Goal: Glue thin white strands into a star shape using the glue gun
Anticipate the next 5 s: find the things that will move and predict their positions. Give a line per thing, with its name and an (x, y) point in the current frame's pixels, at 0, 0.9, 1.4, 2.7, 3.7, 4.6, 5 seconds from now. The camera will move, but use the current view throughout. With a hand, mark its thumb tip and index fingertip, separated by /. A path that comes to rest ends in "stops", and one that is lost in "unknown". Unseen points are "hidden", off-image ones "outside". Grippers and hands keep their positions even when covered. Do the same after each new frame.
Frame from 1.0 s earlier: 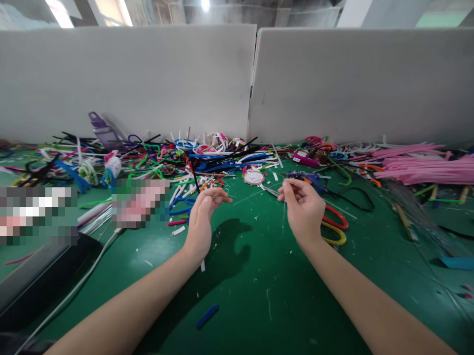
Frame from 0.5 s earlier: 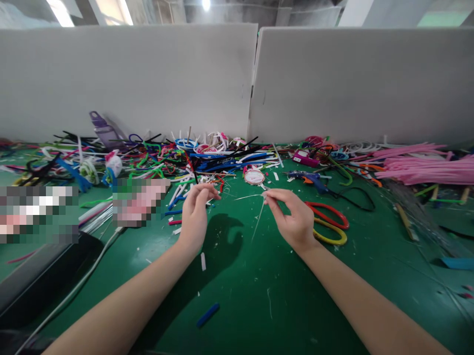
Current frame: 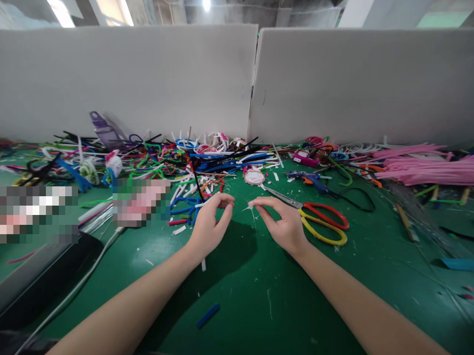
joined thin white strands: (250, 208) (250, 210) (249, 210) (241, 221) (240, 219) (245, 220) (250, 222)
left hand: (230, 206)/(234, 203) (233, 208)/(238, 207) (233, 206)/(237, 201) (239, 221)/(236, 228) (239, 216)/(236, 222) (239, 219)/(245, 218) (246, 220)/(251, 219)
right hand: (259, 208)/(251, 204) (274, 195)/(270, 189) (257, 208)/(252, 208) (248, 222)/(243, 222) (245, 227)/(244, 226) (253, 220)/(246, 218) (260, 222)/(250, 223)

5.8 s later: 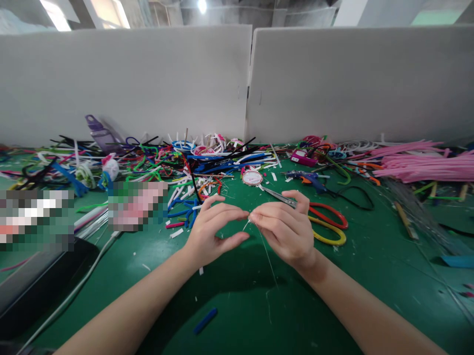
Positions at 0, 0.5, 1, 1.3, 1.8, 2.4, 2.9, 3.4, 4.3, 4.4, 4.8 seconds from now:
joined thin white strands: (250, 220) (251, 212) (244, 204) (243, 204) (240, 207) (248, 211) (248, 212) (248, 214) (249, 214) (248, 214) (244, 211)
left hand: (249, 235)/(248, 219) (242, 226)/(247, 206) (236, 218)/(240, 200) (233, 215)/(239, 200) (232, 211)/(240, 204) (229, 210)/(235, 201) (238, 218)/(242, 210) (242, 223)/(243, 226) (242, 223)/(246, 227) (242, 224)/(246, 227) (236, 216)/(247, 212)
right hand: (259, 219)/(250, 222) (258, 213)/(254, 203) (249, 223)/(247, 194) (247, 224)/(243, 198) (246, 226)/(242, 201) (259, 217)/(250, 197) (257, 213)/(252, 203) (255, 215)/(247, 209) (254, 215)/(249, 209) (253, 216)/(248, 208) (250, 219)/(245, 204)

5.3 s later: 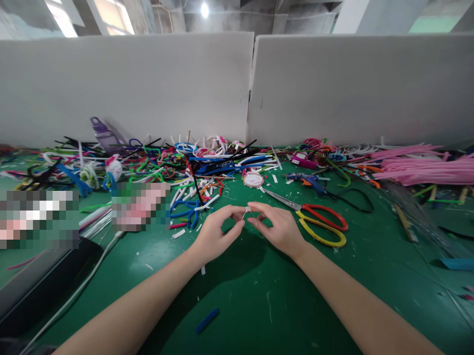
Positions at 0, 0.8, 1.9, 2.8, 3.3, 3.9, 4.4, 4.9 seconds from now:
left hand: (242, 221)/(249, 212) (241, 220)/(246, 209) (235, 212)/(241, 220) (200, 195)/(197, 196) (195, 189)/(194, 193) (213, 192)/(215, 186) (214, 193)/(219, 188) (213, 196)/(222, 188)
right hand: (251, 222)/(248, 205) (252, 218)/(248, 203) (261, 213)/(256, 199) (265, 210)/(258, 204) (267, 208)/(260, 204) (304, 203)/(301, 200) (312, 221)/(315, 212) (305, 218)/(312, 208)

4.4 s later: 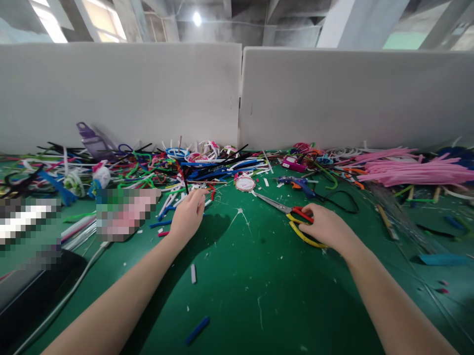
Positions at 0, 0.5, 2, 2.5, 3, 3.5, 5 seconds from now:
red and yellow scissors: (293, 214) (291, 212) (271, 210) (265, 205) (263, 207) (270, 205) (263, 210)
thin white strand: (207, 192) (208, 193) (215, 196) (213, 192) (219, 194) (235, 187) (258, 187)
left hand: (204, 199)/(209, 194) (203, 202)/(212, 194) (210, 199)/(212, 197) (205, 197)/(212, 194) (210, 200)/(216, 197) (185, 190)/(205, 189) (213, 206)/(223, 202)
right hand: (300, 224)/(303, 214) (294, 221)/(301, 210) (265, 217)/(275, 214) (263, 212)/(265, 206) (257, 212)/(265, 211) (261, 210)/(269, 209) (256, 217)/(266, 215)

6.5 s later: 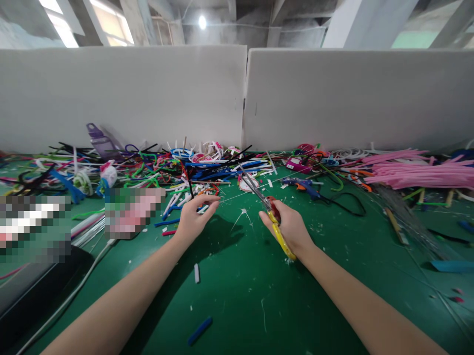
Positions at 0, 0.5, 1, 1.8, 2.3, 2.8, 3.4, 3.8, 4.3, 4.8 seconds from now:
red and yellow scissors: (271, 211) (264, 200) (254, 200) (259, 198) (284, 171) (292, 213) stops
thin white strand: (250, 192) (224, 195) (220, 202) (222, 202) (222, 199) (221, 206) hidden hidden hidden hidden
left hand: (216, 202)/(218, 202) (213, 202)/(215, 203) (211, 206)/(211, 209) (213, 206)/(213, 210) (212, 206)/(212, 208) (213, 209)/(214, 211) (202, 195)/(201, 204) (164, 183)/(165, 188) (169, 187)/(173, 190) (174, 188)/(178, 191)
right hand: (262, 215)/(271, 218) (255, 207)/(275, 216) (242, 209)/(267, 215) (252, 204)/(272, 207) (275, 176)/(287, 187) (291, 221)/(301, 220) (293, 222)/(299, 218) stops

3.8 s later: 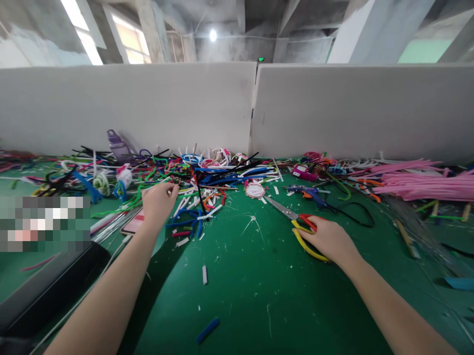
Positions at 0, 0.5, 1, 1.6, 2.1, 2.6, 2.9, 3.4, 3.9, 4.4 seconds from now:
red and yellow scissors: (298, 220) (297, 219) (297, 219) (297, 220) (297, 220) (297, 220) (297, 220) (297, 220) (297, 220) (314, 205)
thin white strand: hidden hidden hidden hidden hidden hidden hidden hidden (147, 183) (221, 165)
left hand: (177, 187)/(177, 192) (180, 191)/(183, 193) (184, 191)/(188, 195) (186, 188)/(190, 185) (134, 203)/(133, 207) (127, 220)/(124, 218) (124, 220)/(122, 219) unknown
right hand: (297, 228)/(303, 223) (297, 227)/(303, 225) (297, 228)/(304, 225) (297, 228)/(304, 225) (296, 228)/(304, 226) (296, 228)/(305, 226) (296, 228)/(305, 225) (297, 228)/(305, 225) (296, 228)/(305, 226) (303, 216)/(312, 213)

